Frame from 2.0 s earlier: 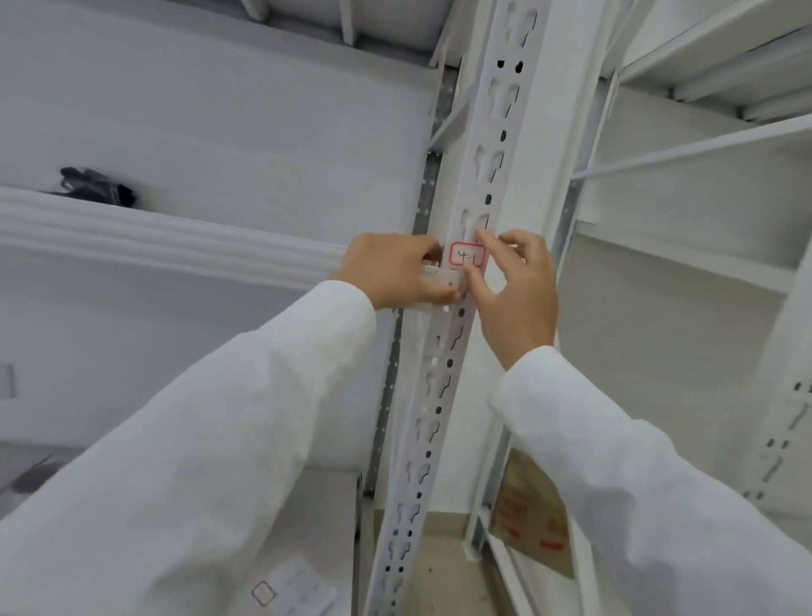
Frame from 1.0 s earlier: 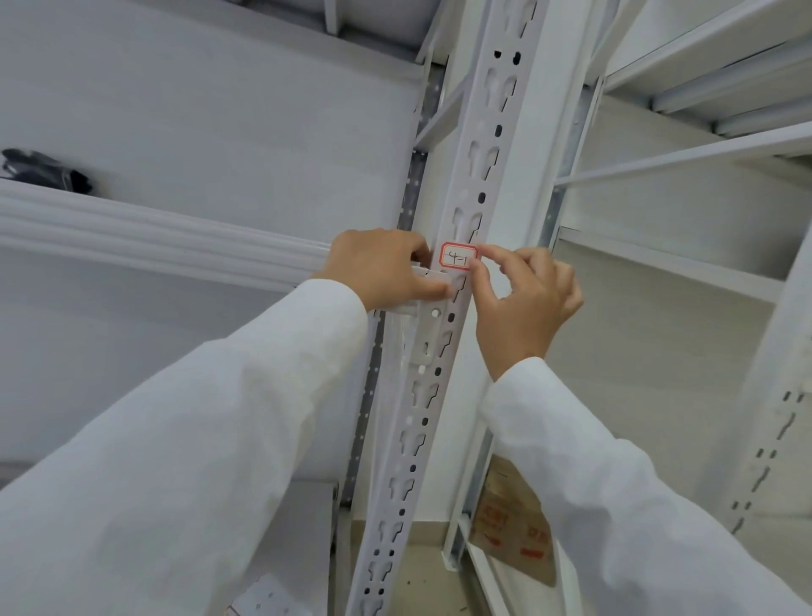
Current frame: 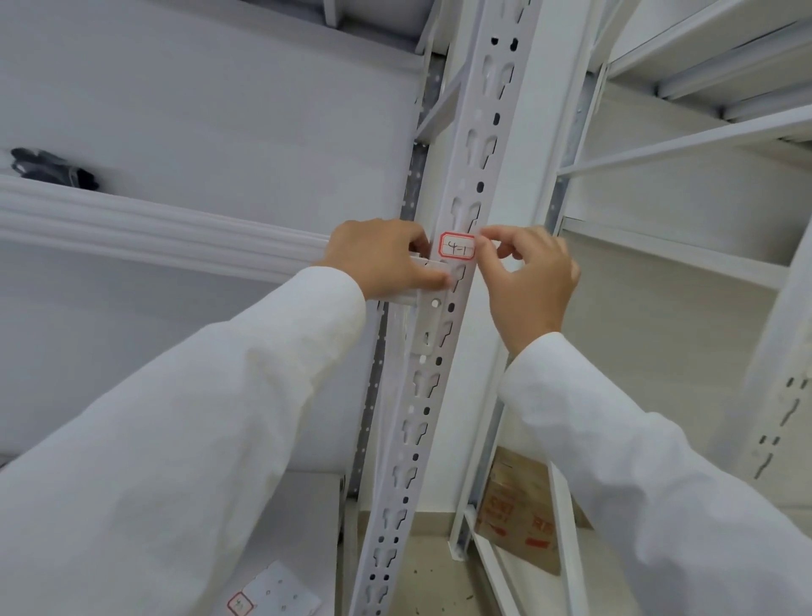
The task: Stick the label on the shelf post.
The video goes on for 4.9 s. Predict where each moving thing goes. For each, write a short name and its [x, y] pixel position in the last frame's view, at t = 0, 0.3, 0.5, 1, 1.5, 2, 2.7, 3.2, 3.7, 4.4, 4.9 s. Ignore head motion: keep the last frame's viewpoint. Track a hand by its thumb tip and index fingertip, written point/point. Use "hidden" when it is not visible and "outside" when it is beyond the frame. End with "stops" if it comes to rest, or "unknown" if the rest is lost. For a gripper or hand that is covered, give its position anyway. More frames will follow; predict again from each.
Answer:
right hand: [482, 231]/[476, 230] [475, 243]/[468, 242] [466, 238]/[463, 250] [474, 234]/[468, 235] [449, 232]/[448, 236] [446, 226]/[453, 240] [450, 225]/[451, 230] [444, 234]/[448, 241] [449, 226]/[456, 234] [464, 226]/[470, 217] [449, 233]/[447, 239]

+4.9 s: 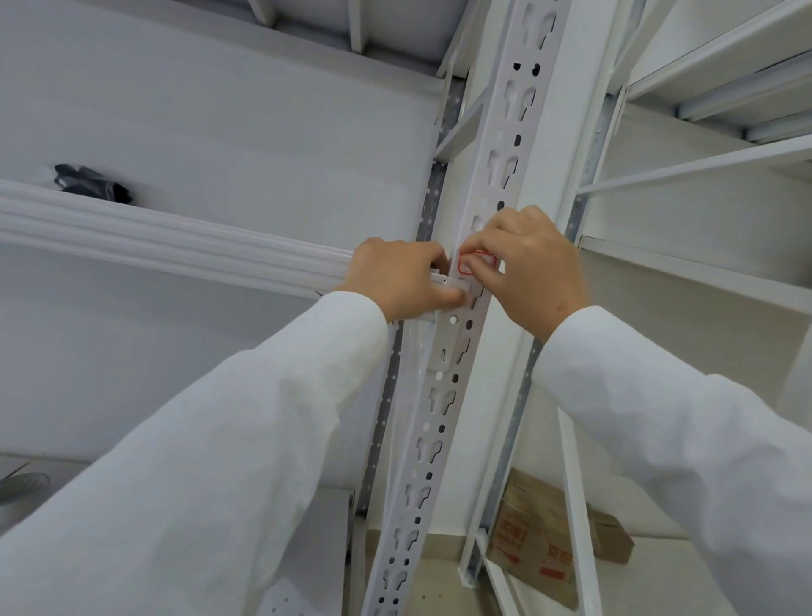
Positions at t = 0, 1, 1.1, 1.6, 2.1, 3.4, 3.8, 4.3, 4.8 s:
right hand: [469, 251]/[467, 257] [469, 249]/[470, 253] [467, 247]/[470, 252] [465, 240]/[471, 246] [481, 233]/[485, 239] [468, 266]/[482, 256] [467, 257]/[479, 238] [472, 254]/[480, 238] [470, 268]/[483, 261]

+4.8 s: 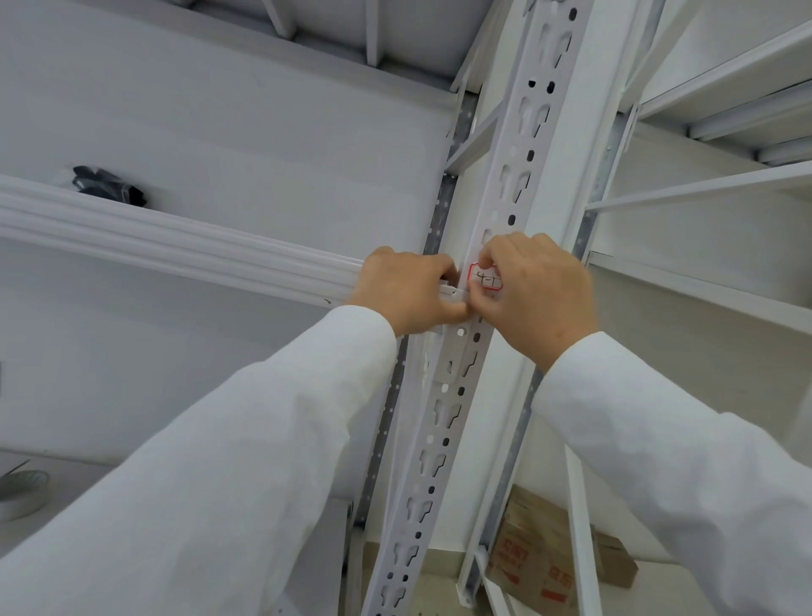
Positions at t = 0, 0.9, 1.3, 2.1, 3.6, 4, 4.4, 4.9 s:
right hand: [480, 281]/[493, 274] [483, 265]/[487, 270] [474, 278]/[481, 277] [479, 268]/[479, 270] [473, 272]/[475, 270] [474, 261]/[477, 263] [473, 274]/[481, 276] [478, 263]/[483, 265]

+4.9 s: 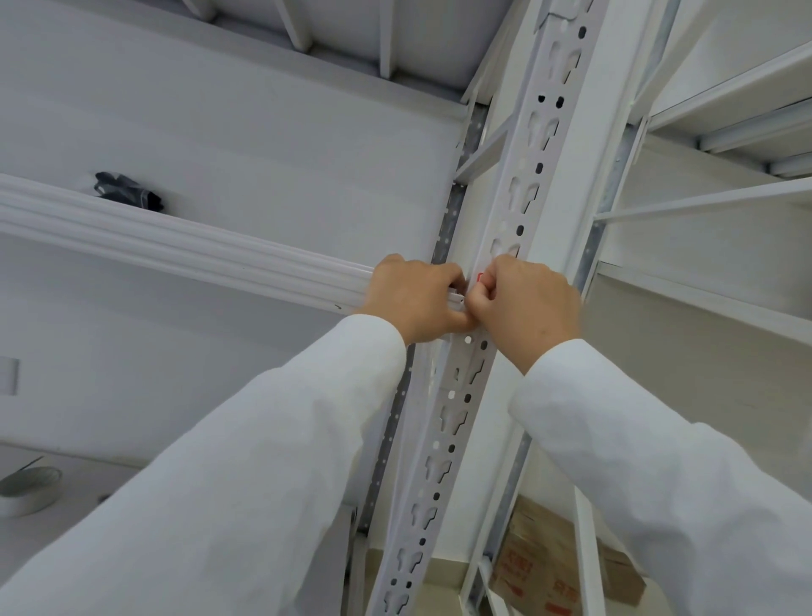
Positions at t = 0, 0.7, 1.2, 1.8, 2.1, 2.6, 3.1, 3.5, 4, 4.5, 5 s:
right hand: [486, 272]/[491, 274] [478, 280]/[482, 281] [486, 273]/[491, 280] [477, 281]/[486, 281] [482, 273]/[483, 280] [485, 277]/[486, 286] [483, 269]/[483, 282] [486, 272]/[486, 290] [488, 275]/[483, 286] [478, 266]/[485, 283] [499, 274]/[494, 287]

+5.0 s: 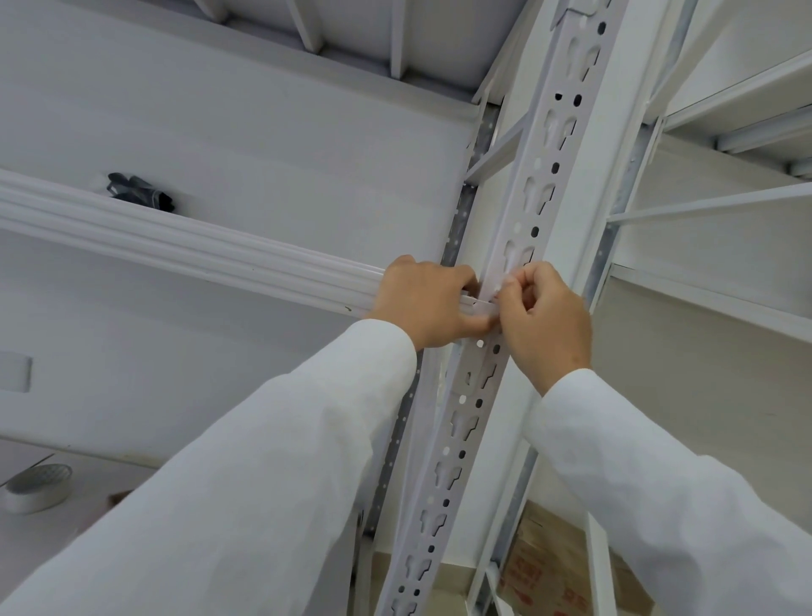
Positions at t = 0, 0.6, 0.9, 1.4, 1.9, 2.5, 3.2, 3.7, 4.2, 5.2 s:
small white label with red border, marked 4-1: [513, 282] [508, 291] [508, 294] [509, 293] [511, 289] [509, 293] [508, 291] [511, 289] [505, 296] [504, 295]
right hand: [514, 276]/[508, 290] [510, 276]/[511, 280] [515, 277]/[518, 282] [516, 275]/[518, 280] [528, 275]/[520, 267] [524, 271]/[522, 278] [528, 279]/[528, 286] [528, 286]/[527, 279] [519, 291]/[515, 296] [504, 293]/[502, 276]

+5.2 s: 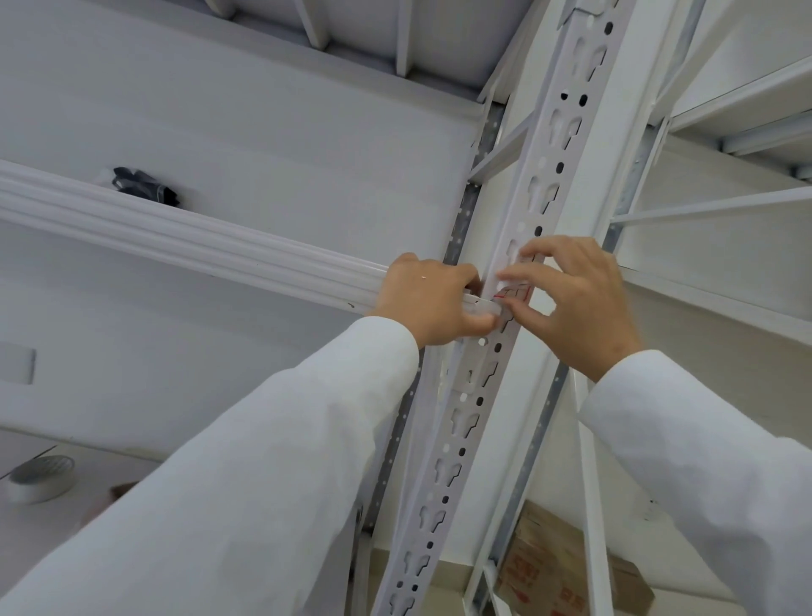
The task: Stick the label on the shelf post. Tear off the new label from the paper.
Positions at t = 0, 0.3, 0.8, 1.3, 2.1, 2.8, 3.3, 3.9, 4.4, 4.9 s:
small white label with red border, marked 4-1: [506, 293] [510, 298] [515, 297] [515, 289] [526, 289] [529, 292] [532, 295] [537, 300] [495, 361] [351, 493]
left hand: [499, 303]/[473, 282] [499, 305]/[474, 282] [501, 303]/[472, 283] [498, 302]/[471, 283] [501, 307]/[472, 281] [503, 308]/[473, 281] [500, 308]/[472, 280] [501, 309]/[471, 281] [493, 308]/[472, 282] [297, 586]/[306, 518]
right hand: [507, 292]/[505, 274] [519, 290]/[510, 293] [517, 298]/[518, 296] [491, 289]/[525, 298] [531, 292]/[529, 296] [529, 302]/[533, 312] [533, 307]/[542, 317] [537, 314]/[546, 320] [504, 372]/[509, 378] [355, 493]/[356, 495]

